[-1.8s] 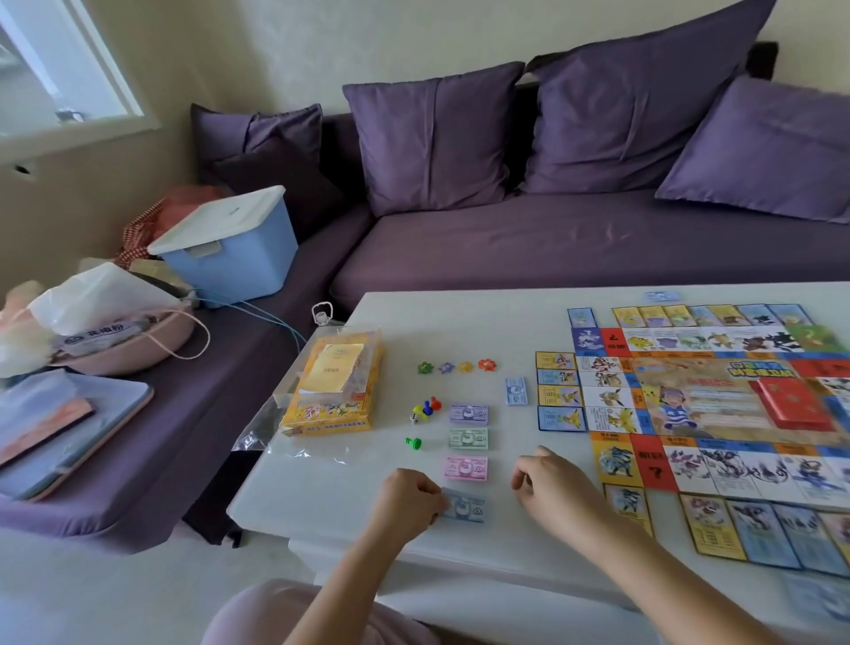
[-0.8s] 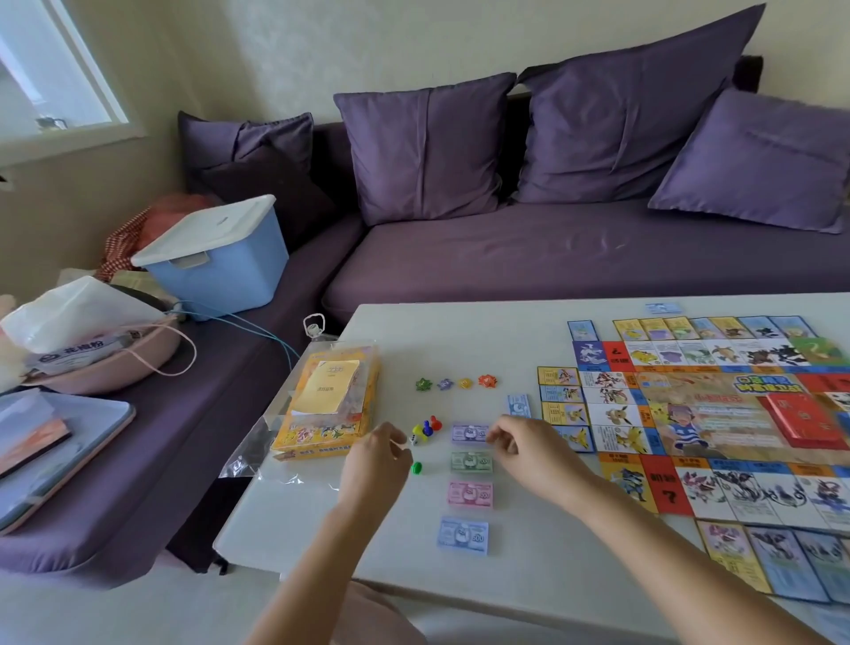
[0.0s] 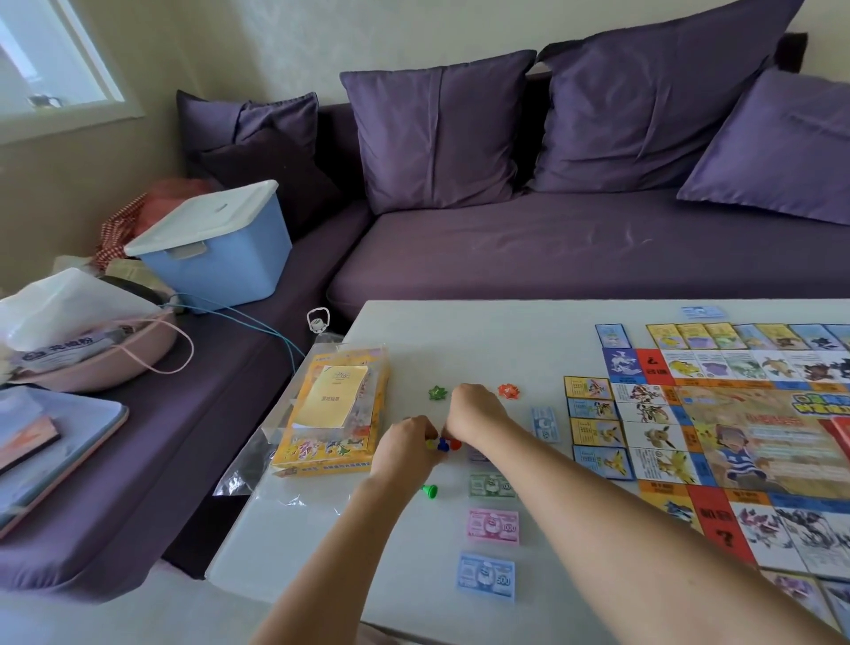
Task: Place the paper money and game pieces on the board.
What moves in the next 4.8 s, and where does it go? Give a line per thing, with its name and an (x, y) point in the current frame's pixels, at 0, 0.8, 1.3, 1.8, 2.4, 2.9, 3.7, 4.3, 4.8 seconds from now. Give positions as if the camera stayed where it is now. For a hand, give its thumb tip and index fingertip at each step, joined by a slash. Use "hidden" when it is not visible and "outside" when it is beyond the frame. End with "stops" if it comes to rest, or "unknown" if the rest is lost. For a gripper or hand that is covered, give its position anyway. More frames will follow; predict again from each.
red game pawn: (454, 444) (568, 370) outside outside outside outside outside stops
yellow game pawn: (457, 439) (513, 420) outside outside outside outside outside stops
left hand: (444, 445)/(431, 431) (504, 398)/(528, 409) outside outside outside outside outside/(818, 494) (434, 506)/(441, 473) (428, 492)/(434, 479)
right hand: (462, 426)/(460, 420) (567, 361)/(558, 365) outside outside outside outside outside (529, 443)/(514, 418) (453, 443)/(436, 438)

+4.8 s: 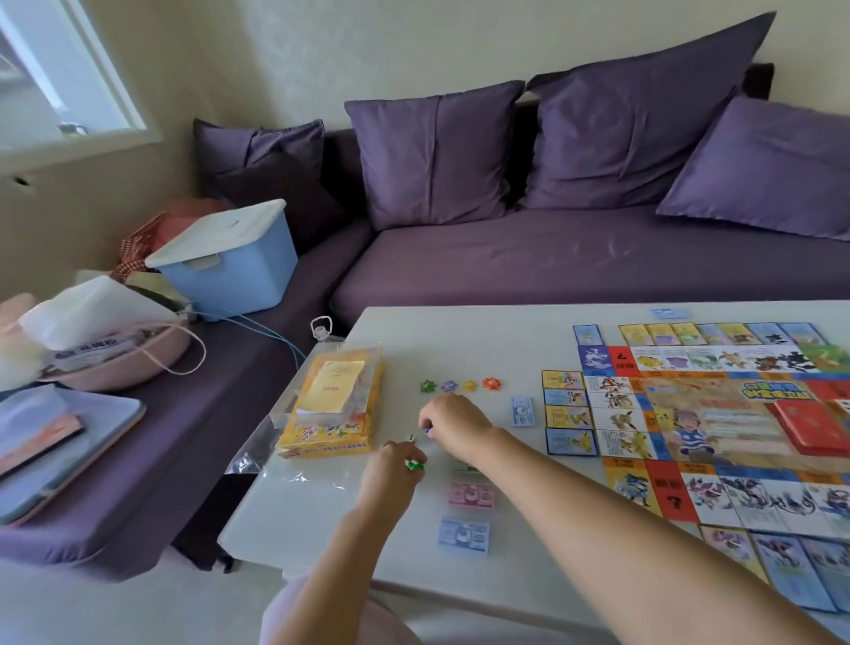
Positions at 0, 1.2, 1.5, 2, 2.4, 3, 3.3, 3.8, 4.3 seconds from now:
green game pawn: (413, 465) outside outside outside outside outside outside stops
blue game pawn: (429, 432) outside outside outside outside outside outside stops
small white die: (412, 439) (412, 439) (412, 439) (412, 439) (412, 439) (412, 439) (412, 439) (510, 435) (659, 428)
left hand: (416, 468)/(422, 458) outside outside outside outside outside/(836, 452) (570, 420)/(557, 415) (405, 450)/(412, 441) (682, 439)/(686, 436)
right hand: (439, 426)/(425, 423) outside outside outside outside outside (692, 463)/(675, 445) (614, 450)/(604, 441) (679, 450)/(689, 422)

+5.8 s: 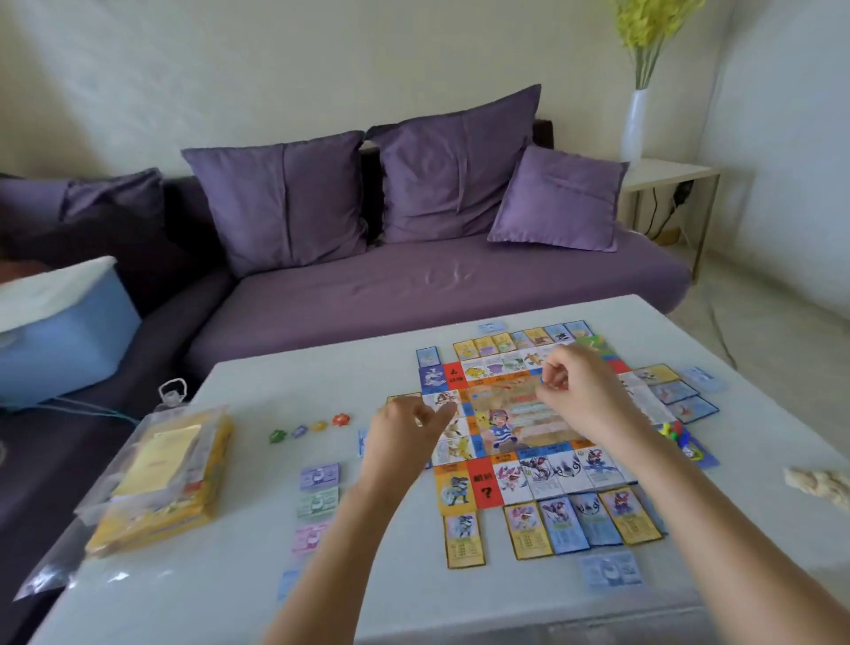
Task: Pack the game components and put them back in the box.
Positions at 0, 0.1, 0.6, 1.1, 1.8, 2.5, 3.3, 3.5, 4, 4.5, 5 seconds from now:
clear plastic tray with yellow booklet: (157, 460) (157, 460) (157, 460) (151, 461) (159, 411) (280, 369) (280, 278) (263, 298) (249, 329) (271, 330) (266, 319)
yellow game box: (157, 511) (157, 511) (157, 511) (157, 511) (157, 511) (166, 475) (160, 415) (142, 423) (120, 428) (146, 432) (155, 431)
left hand: (452, 401)/(432, 430) (383, 408)/(366, 434) (115, 478)/(100, 472) (137, 478)/(107, 503) (131, 421)/(93, 428) (202, 448)/(106, 458) (192, 476)/(103, 370) (179, 494)/(88, 382) (156, 499)/(52, 382) (172, 512)/(99, 387) (181, 516)/(112, 383)
right hand: (539, 388)/(548, 386) (467, 393)/(474, 388) (208, 454)/(220, 432) (152, 462)/(174, 459) (143, 401)/(171, 351) (276, 361)/(289, 345) (290, 270)/(302, 253) (269, 283)/(285, 261) (254, 310)/(266, 276) (267, 303)/(259, 258) (253, 289)/(243, 249)

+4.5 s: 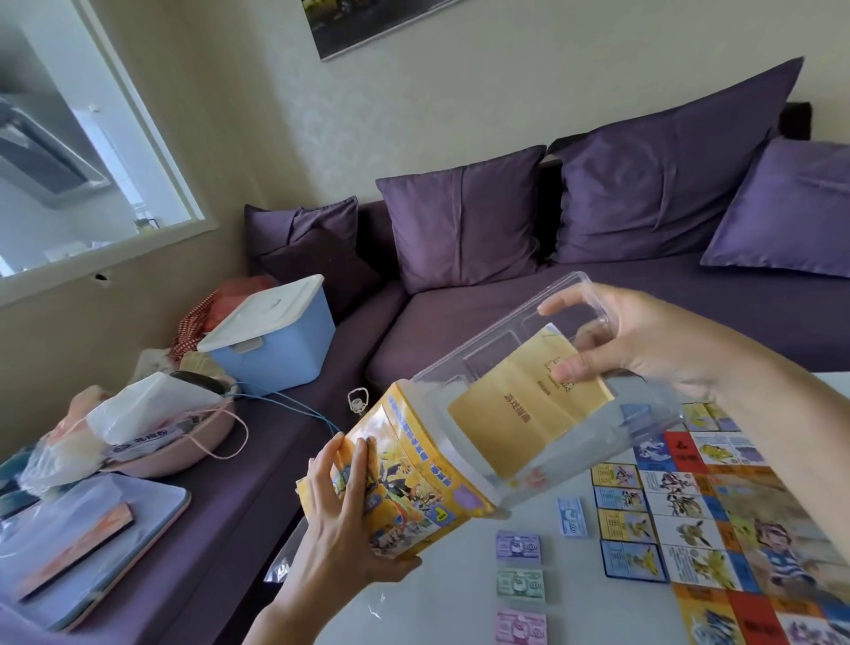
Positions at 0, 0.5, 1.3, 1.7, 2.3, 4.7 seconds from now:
clear plastic tray with yellow booklet: (534, 399) (525, 383) (529, 385) (547, 396) (549, 401) hidden
yellow game box: (398, 479) (405, 480) (407, 461) (418, 464) (424, 463) (442, 402)
left hand: (420, 573)/(370, 431) (428, 580)/(380, 429) (421, 557)/(385, 407) (424, 572)/(399, 410) (429, 565)/(408, 405) (364, 400)/(296, 336)
right hand: (556, 382)/(532, 319) (532, 358)/(513, 307) (529, 374)/(521, 326) (549, 391)/(533, 354) (544, 400)/(527, 353) (550, 355)/(517, 314)

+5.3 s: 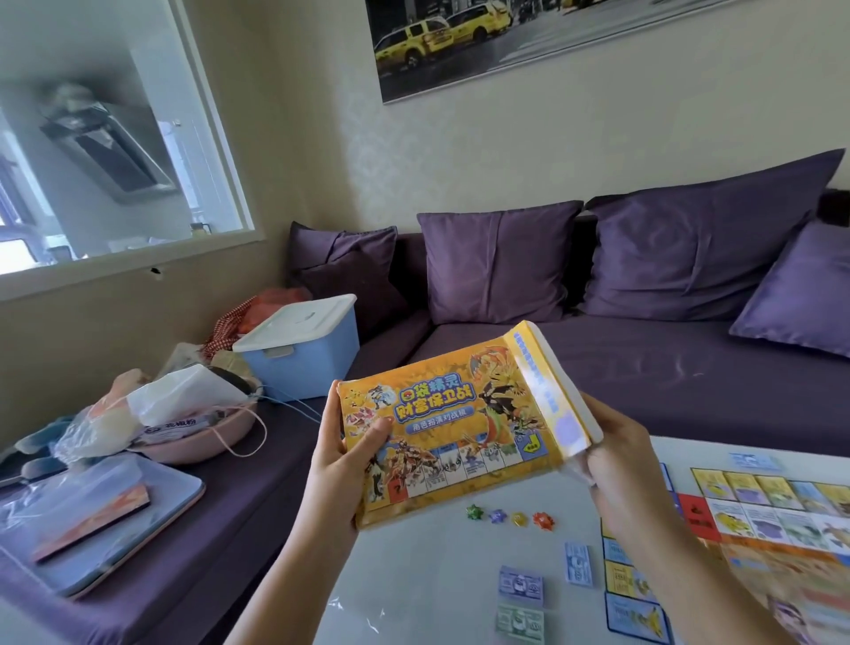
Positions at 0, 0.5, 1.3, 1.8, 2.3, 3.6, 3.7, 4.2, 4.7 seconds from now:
yellow game box: (458, 426) (447, 428) (447, 448) (447, 443) (448, 442) (368, 427) (361, 435) (358, 454) (365, 543)
left hand: (391, 422)/(349, 374) (359, 410)/(336, 376) (340, 453)/(354, 401) (356, 442)/(347, 375) (345, 423)/(346, 376) (306, 472)/(275, 441) (299, 467)/(269, 455) (282, 492)/(283, 492) (334, 520)/(316, 471)
right hand: (563, 440)/(539, 392) (547, 439)/(527, 426) (544, 459)/(515, 430) (530, 436)/(514, 427) (532, 440)/(521, 426) (413, 426)/(413, 400) (410, 411)/(412, 403) (391, 419)/(403, 404) (399, 491)/(389, 476)

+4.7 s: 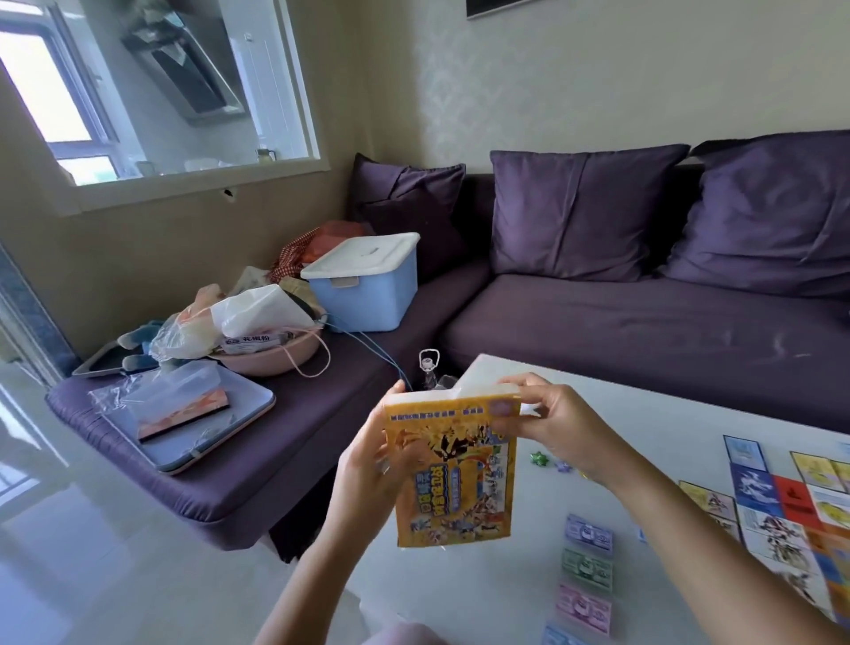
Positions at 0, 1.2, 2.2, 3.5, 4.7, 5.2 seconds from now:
yellow game box: (454, 468) (461, 489) (462, 487) (459, 487) (447, 456) (416, 395)
left hand: (424, 442)/(410, 392) (422, 426)/(435, 430) (435, 426)/(441, 426) (427, 423)/(423, 433) (453, 481)/(445, 449) (481, 420)/(463, 373)
right hand: (490, 424)/(481, 408) (481, 423)/(478, 420) (484, 424)/(481, 421) (443, 449)/(443, 422) (450, 450)/(446, 439) (474, 434)/(473, 410)

